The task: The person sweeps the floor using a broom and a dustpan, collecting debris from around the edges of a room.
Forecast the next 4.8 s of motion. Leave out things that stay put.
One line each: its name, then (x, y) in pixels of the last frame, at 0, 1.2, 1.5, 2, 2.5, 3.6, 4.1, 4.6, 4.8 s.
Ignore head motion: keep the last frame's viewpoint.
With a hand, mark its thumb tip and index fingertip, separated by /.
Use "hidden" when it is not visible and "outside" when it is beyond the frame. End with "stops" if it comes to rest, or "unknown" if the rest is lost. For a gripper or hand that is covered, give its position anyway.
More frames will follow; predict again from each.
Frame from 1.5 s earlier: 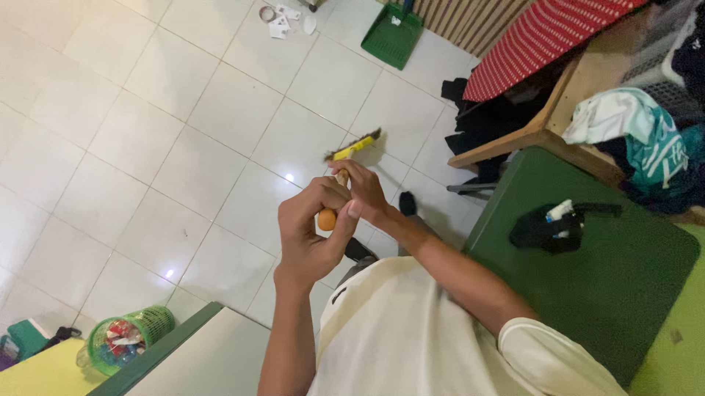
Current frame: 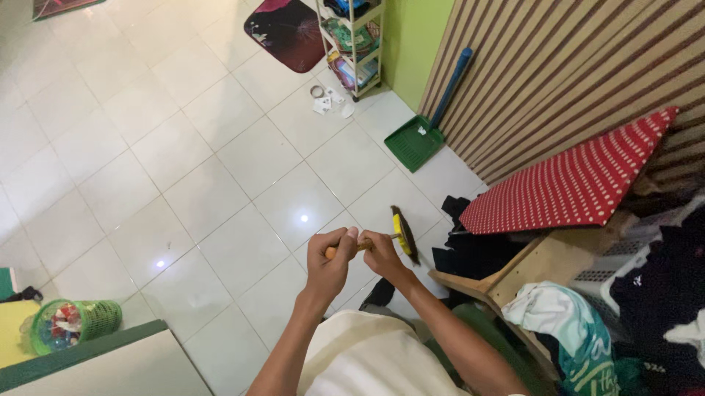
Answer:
yellow broom with patterned handle and orange tip: (366, 244) (300, 265) (277, 277) (295, 252) (295, 262) (182, 293) (176, 294) (187, 263) (185, 241)
left hand: (352, 230)/(343, 259) (302, 257)/(280, 289) (261, 279)/(243, 314) (259, 255)/(250, 280) (254, 257)/(265, 274) (145, 284)/(143, 311) (130, 286)/(124, 313) (155, 239)/(150, 264) (165, 211)/(164, 242)
right hand: (371, 248)/(361, 247) (300, 266)/(309, 267) (289, 263)/(301, 271) (320, 248)/(321, 249) (321, 267)/(316, 258) (213, 285)/(218, 287) (207, 289)/(217, 286) (217, 267)/(212, 258) (218, 253)/(220, 246)

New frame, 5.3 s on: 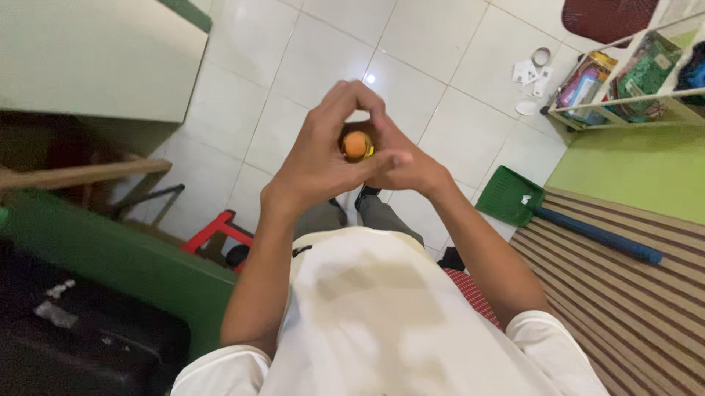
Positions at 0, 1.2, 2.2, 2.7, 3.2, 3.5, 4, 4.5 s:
yellow broom with patterned handle and orange tip: (359, 146) (316, 227) (331, 236) (350, 183) (365, 139) (369, 115) (375, 80) (380, 76)
left hand: (407, 159)/(376, 121) (309, 206)/(305, 205) (345, 215)/(335, 211) (357, 181)/(336, 184) (369, 145)/(347, 156) (375, 120)/(353, 130) (381, 87)/(365, 88) (383, 91)/(365, 99)
right hand: (351, 174)/(345, 142) (304, 191)/(332, 205) (309, 240)/(334, 242) (331, 160)/(357, 173) (350, 101)/(395, 100) (357, 75)/(404, 65) (361, 37)/(412, 33) outside

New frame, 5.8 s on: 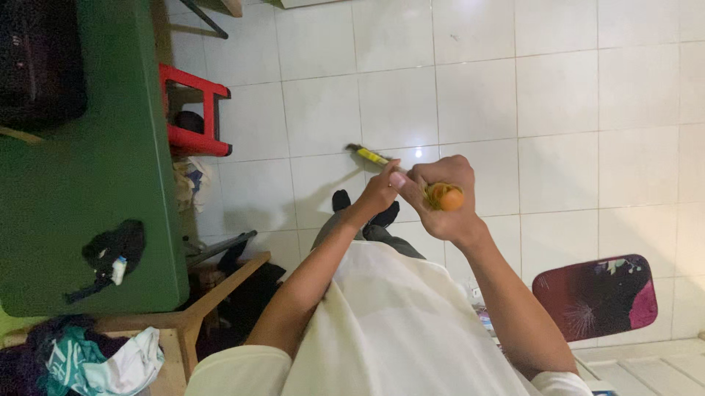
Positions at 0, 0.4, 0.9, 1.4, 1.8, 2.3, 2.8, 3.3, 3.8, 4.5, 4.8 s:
yellow broom with patterned handle and orange tip: (399, 173) (369, 160) (280, 160) (246, 164) (237, 165) (256, 162) (282, 152) (277, 146) (251, 147) (260, 156) (296, 152)
left hand: (402, 181)/(398, 160) (385, 165)/(378, 149) (306, 168)/(297, 154) (266, 174)/(255, 164) (266, 174)/(251, 164) (284, 173)/(268, 160) (309, 162)/(299, 147) (311, 157)/(308, 144) (278, 161)/(272, 148) (290, 166)/(270, 161) (320, 159)/(296, 153)
right hand: (395, 174)/(435, 202) (373, 135)/(397, 183) (262, 109)/(297, 150) (234, 120)/(254, 152) (213, 121)/(235, 149) (216, 131)/(238, 161) (228, 127)/(250, 160) (215, 111)/(240, 155) (227, 99)/(254, 138) (247, 108)/(269, 140) (284, 114)/(300, 145)

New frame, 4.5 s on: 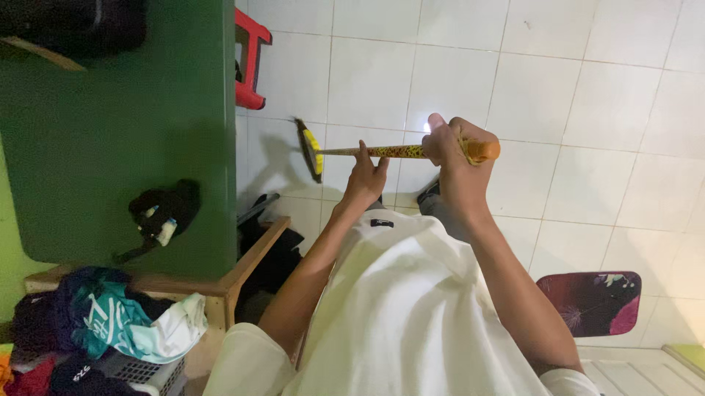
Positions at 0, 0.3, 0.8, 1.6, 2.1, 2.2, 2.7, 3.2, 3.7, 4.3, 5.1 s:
yellow broom with patterned handle and orange tip: (380, 152) (411, 151) (480, 134) (581, 127) (614, 139) (616, 138) (592, 147) (597, 146) (642, 127) (648, 91) (586, 107)
left hand: (387, 159)/(356, 145) (408, 152)/(376, 137) (466, 135)/(432, 117) (547, 129)/(541, 123) (557, 141)/(543, 128) (556, 141)/(541, 129) (531, 152)/(513, 141) (541, 148)/(524, 138) (577, 133)/(575, 133) (572, 104)/(560, 86) (519, 115)/(501, 101)
right hand: (436, 119)/(452, 159) (470, 131)/(481, 170) (557, 114)/(574, 157) (671, 112)/(685, 153) outside outside outside outside outside outside outside

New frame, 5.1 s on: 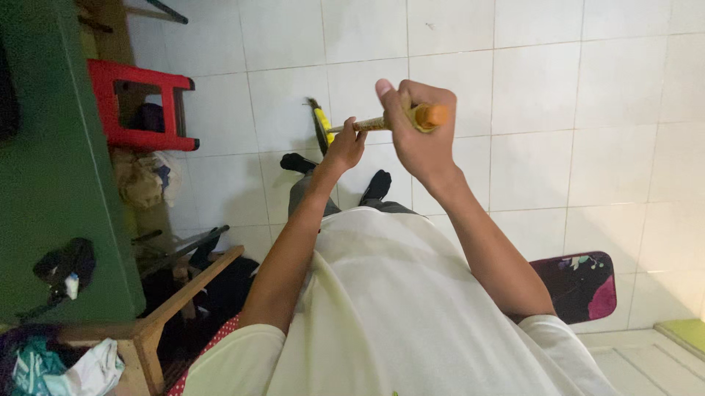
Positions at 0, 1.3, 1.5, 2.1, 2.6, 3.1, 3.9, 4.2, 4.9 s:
yellow broom with patterned handle and orange tip: (369, 124) (381, 90) (367, 64) (310, 14) (290, 17) (333, 33) (394, 26) (410, 19) outside
left hand: (364, 130)/(351, 118) (390, 116)/(386, 94) (379, 103)/(376, 77) (328, 60)/(328, 48) (304, 58)/(297, 41) (344, 68)/(324, 54) (392, 64)/(373, 50) (408, 60)/(390, 43) (444, 41)/(433, 29)
right hand: (383, 83)/(411, 127) (349, 53)/(398, 84) (317, 7)/(370, 42) outside outside outside outside outside outside

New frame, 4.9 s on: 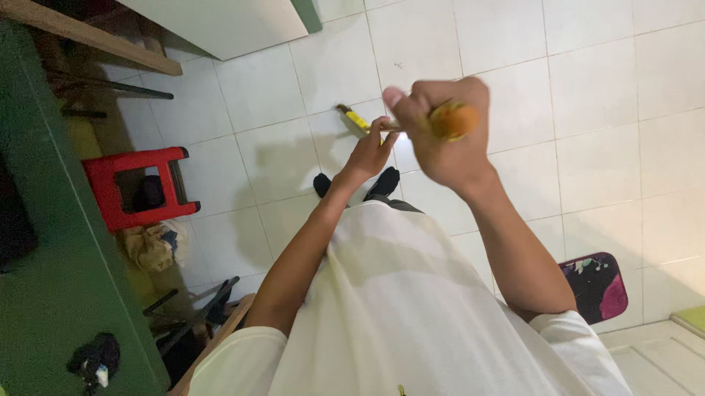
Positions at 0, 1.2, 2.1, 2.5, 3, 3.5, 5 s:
yellow broom with patterned handle and orange tip: (391, 126) (372, 135) (378, 134) (369, 129) (305, 130) (271, 140) (323, 127)
left hand: (396, 133)/(386, 119) (373, 141)/(357, 124) (391, 145)/(394, 136) (376, 135)/(367, 121) (316, 135)/(305, 122) (286, 146)/(271, 134) (347, 134)/(329, 120)
right hand: (394, 89)/(436, 135) (386, 99)/(414, 141) (353, 140)/(402, 165) (356, 94)/(405, 138) (285, 90)/(331, 128) (253, 92)/(287, 127) (289, 103)/(325, 136)

